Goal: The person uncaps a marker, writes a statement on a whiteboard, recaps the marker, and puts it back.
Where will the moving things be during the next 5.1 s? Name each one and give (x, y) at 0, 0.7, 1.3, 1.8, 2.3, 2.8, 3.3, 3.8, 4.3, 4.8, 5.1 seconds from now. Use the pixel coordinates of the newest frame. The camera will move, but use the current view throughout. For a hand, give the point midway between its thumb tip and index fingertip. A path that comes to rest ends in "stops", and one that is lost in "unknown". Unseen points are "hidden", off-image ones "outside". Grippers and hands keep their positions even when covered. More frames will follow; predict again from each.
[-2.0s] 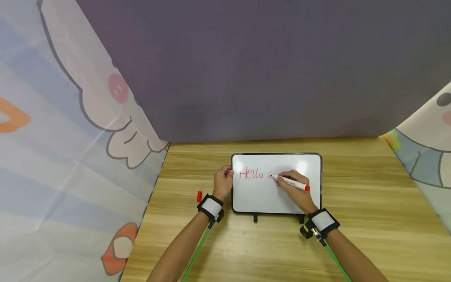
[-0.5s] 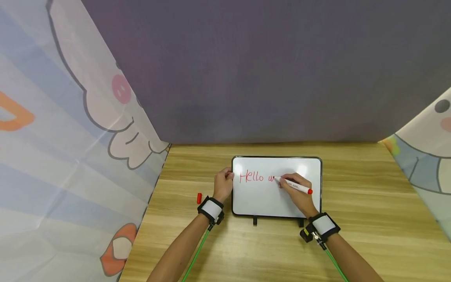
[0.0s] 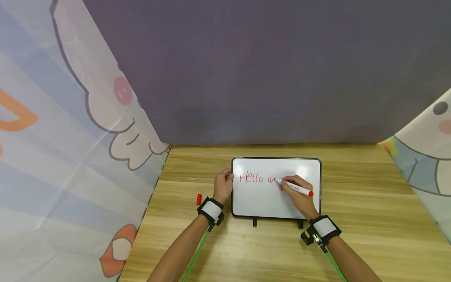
white marker with red end: (295, 187) (295, 188) (296, 187) (298, 186) (298, 186) (297, 189) (300, 187) (302, 185) (301, 188) (302, 190) (305, 188)
right hand: (284, 183) (284, 186) (286, 184) (287, 183) (287, 182) (287, 186) (290, 182) (293, 180) (291, 184) (292, 186) (295, 184)

